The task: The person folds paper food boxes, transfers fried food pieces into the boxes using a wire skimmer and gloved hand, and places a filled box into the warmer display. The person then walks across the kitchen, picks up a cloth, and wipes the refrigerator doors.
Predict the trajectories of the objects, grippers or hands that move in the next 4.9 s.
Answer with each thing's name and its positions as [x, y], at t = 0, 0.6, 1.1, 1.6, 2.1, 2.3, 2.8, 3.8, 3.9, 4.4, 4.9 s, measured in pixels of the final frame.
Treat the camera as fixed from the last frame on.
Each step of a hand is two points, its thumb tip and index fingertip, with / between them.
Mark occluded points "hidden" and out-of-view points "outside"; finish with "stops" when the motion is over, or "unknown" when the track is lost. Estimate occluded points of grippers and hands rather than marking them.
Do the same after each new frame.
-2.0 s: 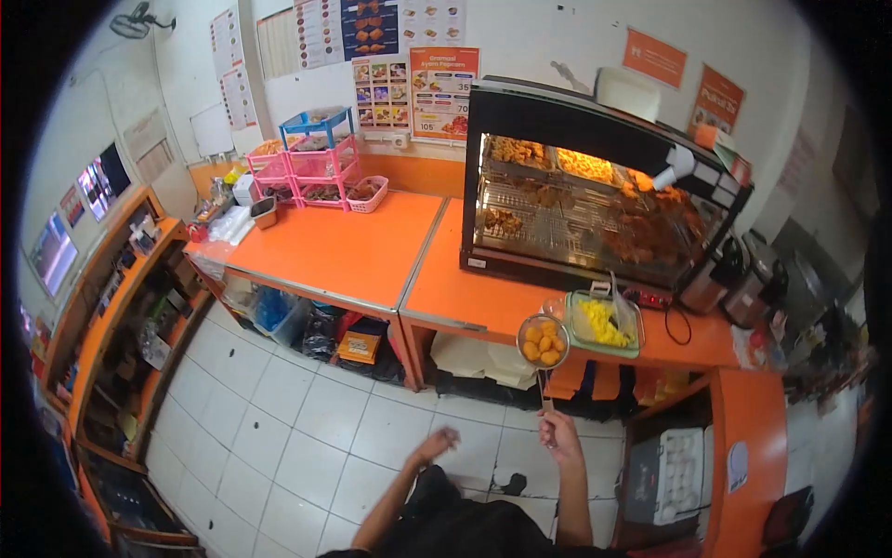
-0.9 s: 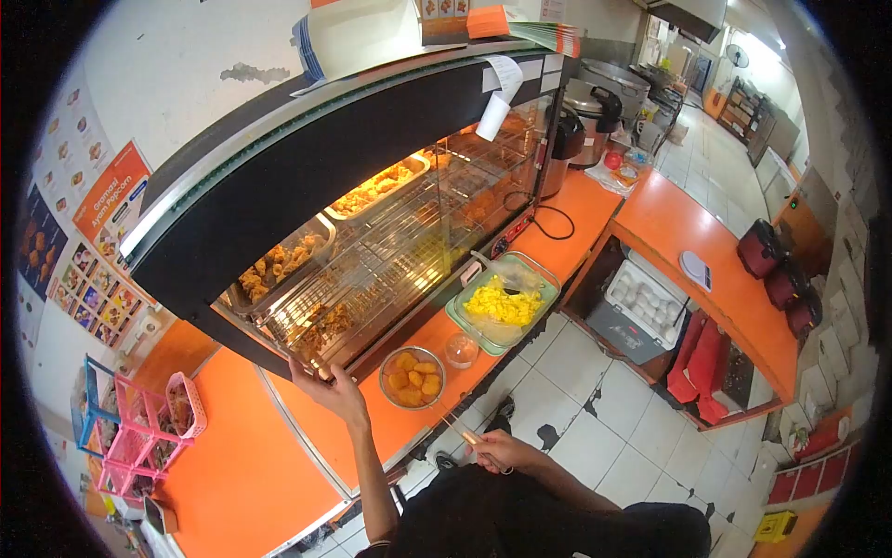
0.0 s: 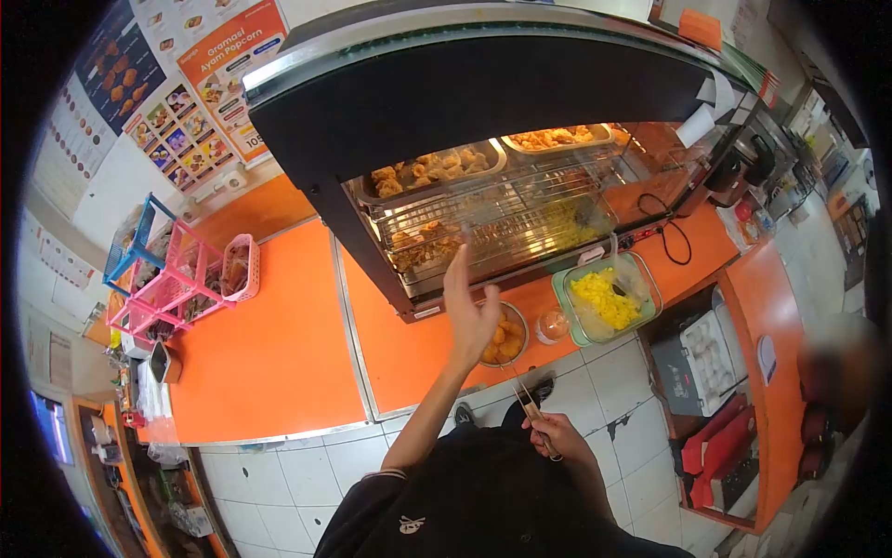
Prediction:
wire skimmer: [505, 345] [495, 311] [504, 235] [499, 222] [506, 222] [509, 220] [502, 207] stops
sliding glass door: [537, 202] [620, 185] stops
handful of fried nuggets: [505, 346] [493, 317] [502, 238] [499, 231] [509, 229] [511, 226] [506, 215] stops
handful of fried nuggets: [505, 329] [491, 295] [502, 222] [498, 214] [506, 214] [507, 212] [500, 200] stops
left hand: [485, 287]/[462, 248] [588, 256]/[563, 217] [546, 441]/[570, 422] [452, 462]/[457, 453] [488, 446]/[485, 440] [501, 444]/[497, 439] [509, 447]/[506, 442] [645, 315]/[651, 290] [691, 255]/[696, 218] [740, 137]/[728, 103] [733, 144]/[714, 118]
right hand: [532, 422]/[526, 429] [535, 402]/[527, 410] [530, 300]/[523, 306] [577, 285]/[568, 288] [603, 285]/[593, 278] [604, 285]/[596, 275] [587, 277]/[582, 270] [764, 166]/[772, 145] [771, 131]/[780, 108] [744, 80]/[741, 49] [742, 82]/[738, 50]

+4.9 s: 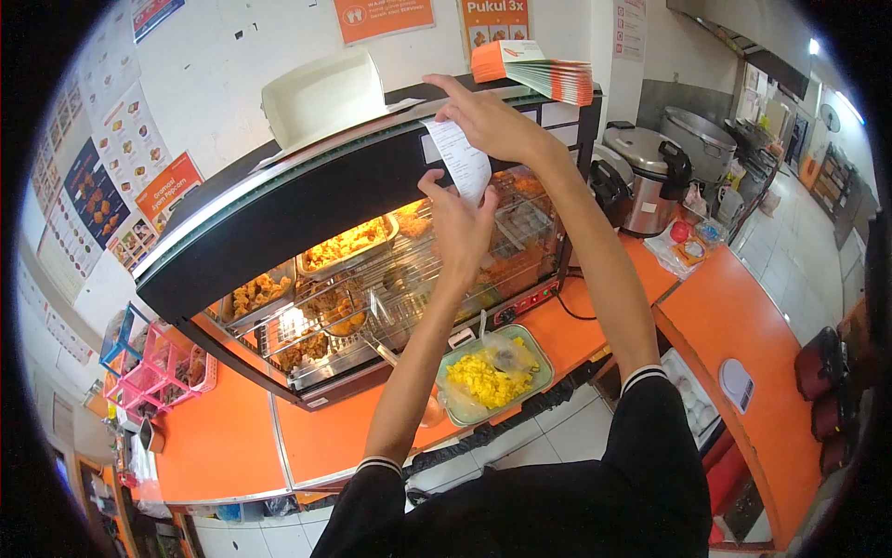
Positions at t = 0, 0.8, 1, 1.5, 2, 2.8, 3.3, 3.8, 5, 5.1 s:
white paper receipt: [463, 162] [465, 181] [462, 183] [460, 186] [458, 160] stops
orange and green paper food box: [510, 54] [510, 54] [510, 54] [510, 54] [501, 56] [514, 57] [515, 58] [514, 57] [507, 4] outside
orange and green paper food box: [510, 52] [510, 52] [510, 52] [510, 52] [501, 54] [513, 55] [514, 57] [514, 56] [508, 4] outside
left hand: [488, 188]/[443, 174] [491, 232]/[454, 218] [488, 239]/[454, 226] [485, 251]/[455, 240] [492, 265]/[440, 229] [574, 115]/[563, 80] [590, 129]/[583, 98] [583, 123]/[573, 90] [592, 110]/[558, 79] [593, 107]/[559, 80]
right hand: [449, 113]/[432, 80] [451, 113]/[429, 80] [453, 114]/[430, 81] [452, 116]/[429, 83] [508, 63]/[500, 28] [571, 71]/[558, 49] [579, 67]/[566, 38] [571, 65]/[558, 42] [556, 0]/outside outside

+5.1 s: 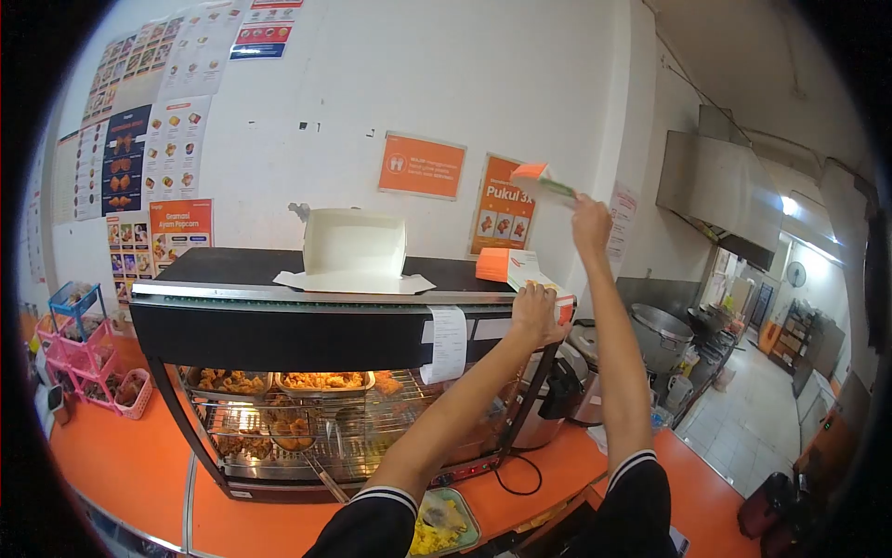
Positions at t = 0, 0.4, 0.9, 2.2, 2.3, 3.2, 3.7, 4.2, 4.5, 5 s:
orange and green paper food box: [541, 181] [633, 216] outside [165, 522] [165, 521] [167, 499] stops
orange and green paper food box: [541, 177] [636, 209] outside [173, 520] [173, 517] [197, 503] [218, 523] stops
left hand: [567, 323]/[545, 295] [551, 439]/[553, 411] outside/[328, 549] [152, 519]/[166, 520] [150, 519]/[166, 520] [140, 503]/[149, 503] [149, 500]/[152, 497] [120, 501]/[118, 500] [168, 521]/[165, 517] outside
right hand: [578, 206]/[577, 200] [673, 284]/[682, 274] [368, 534]/[358, 527] [162, 526]/[162, 536] [161, 520]/[164, 532] [183, 527]/[187, 515] [200, 531]/[203, 522] [282, 540]/[285, 537] [415, 539]/[417, 537] [445, 515]/[452, 525]

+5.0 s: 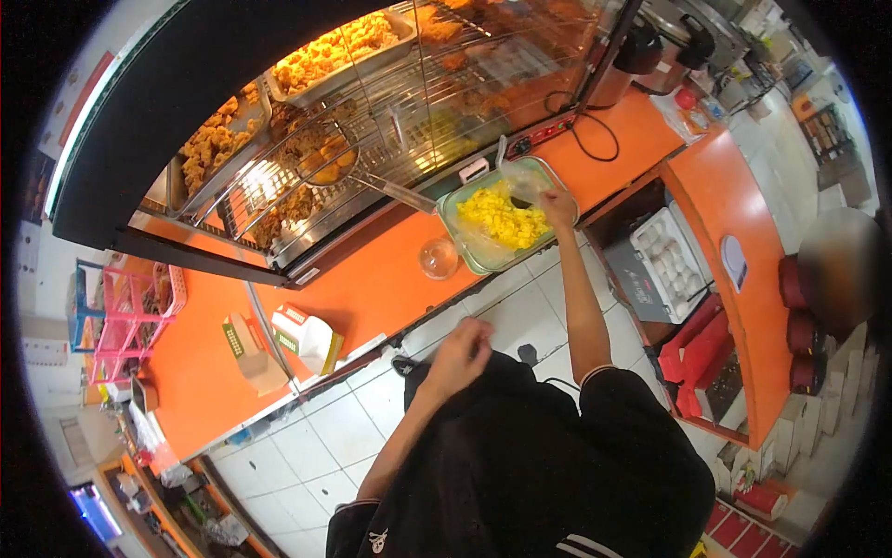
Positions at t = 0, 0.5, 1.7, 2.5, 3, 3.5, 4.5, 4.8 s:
left hand: [483, 343]/[483, 332] [564, 257]/[560, 233] [595, 283]/[599, 272] [563, 276]/[566, 258] [523, 323]/[523, 310] [309, 382]/[318, 384] [314, 364]/[314, 366] [336, 326]/[339, 325]
right hand: [539, 193]/[548, 206] [576, 224]/[573, 224] [586, 234]/[563, 204] [611, 193]/[560, 156] [531, 208]/[522, 186] [315, 199]/[329, 175] [317, 182]/[347, 185] [334, 183]/[351, 190]

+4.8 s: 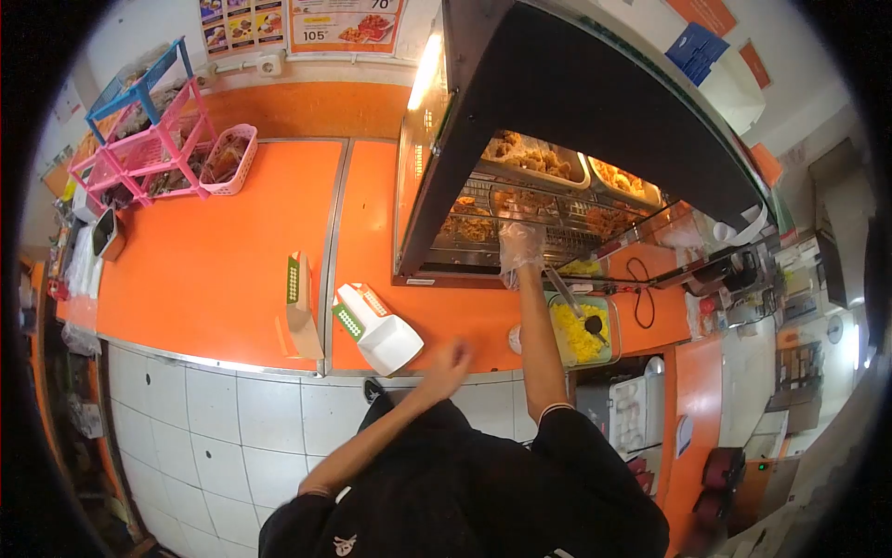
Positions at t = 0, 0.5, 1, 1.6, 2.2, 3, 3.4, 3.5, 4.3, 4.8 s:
wire skimmer: [523, 211] [518, 211] [524, 218] [540, 238] [534, 277] [424, 314] [400, 314] [395, 313] [337, 309] [321, 302]
handful of fried nuggets: hidden [515, 212] [521, 221] [536, 241] [532, 283] [432, 318] [409, 315] [404, 315] [382, 341] [384, 334]
handful of fried nuggets: hidden [515, 201] [520, 208] [536, 230] [528, 263] [421, 303] [396, 302] [391, 302] [331, 299] [315, 294]
left hand: [468, 350]/[466, 350] [538, 268]/[553, 269] [521, 274]/[528, 287] [510, 296]/[514, 308] [487, 348]/[490, 365] [397, 405]/[406, 421] [381, 406]/[390, 421] [377, 406]/[386, 420] [331, 398]/[344, 411] [320, 394]/[332, 406]
right hand: [505, 229]/[511, 245] [526, 246]/[529, 231] [551, 267]/[546, 256] [552, 318]/[548, 305] [546, 321]/[558, 301] [423, 337]/[426, 311] [400, 337]/[403, 311] [395, 337]/[398, 311] [390, 353]/[382, 334] [393, 346]/[386, 333]

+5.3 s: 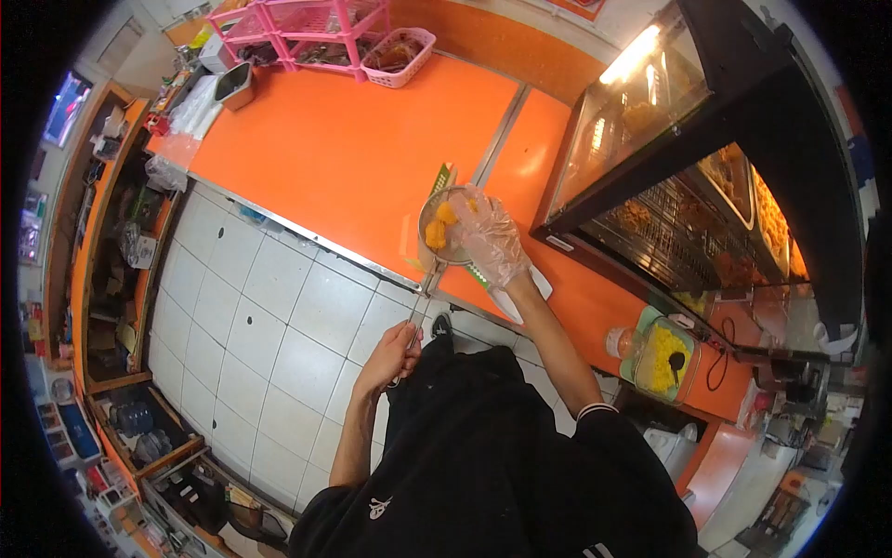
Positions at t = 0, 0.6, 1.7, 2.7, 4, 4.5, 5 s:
wire skimmer: [452, 230] [374, 216] [360, 194] [340, 184] [331, 166] [380, 192] [599, 296]
handful of fried nuggets: [442, 220] [374, 208] [377, 204] [406, 214] stops
left hand: [412, 322]/[420, 340] [351, 307]/[359, 321] [356, 277]/[367, 288] [346, 271]/[357, 281] [363, 263]/[373, 274] [387, 319]/[394, 332] [539, 403]/[530, 418]
right hand: [472, 224]/[463, 202] [428, 204]/[428, 192] [380, 207]/[370, 191] [392, 206]/[390, 199] [457, 194]/[458, 197] [556, 305]/[553, 304] [708, 348]/[708, 348]

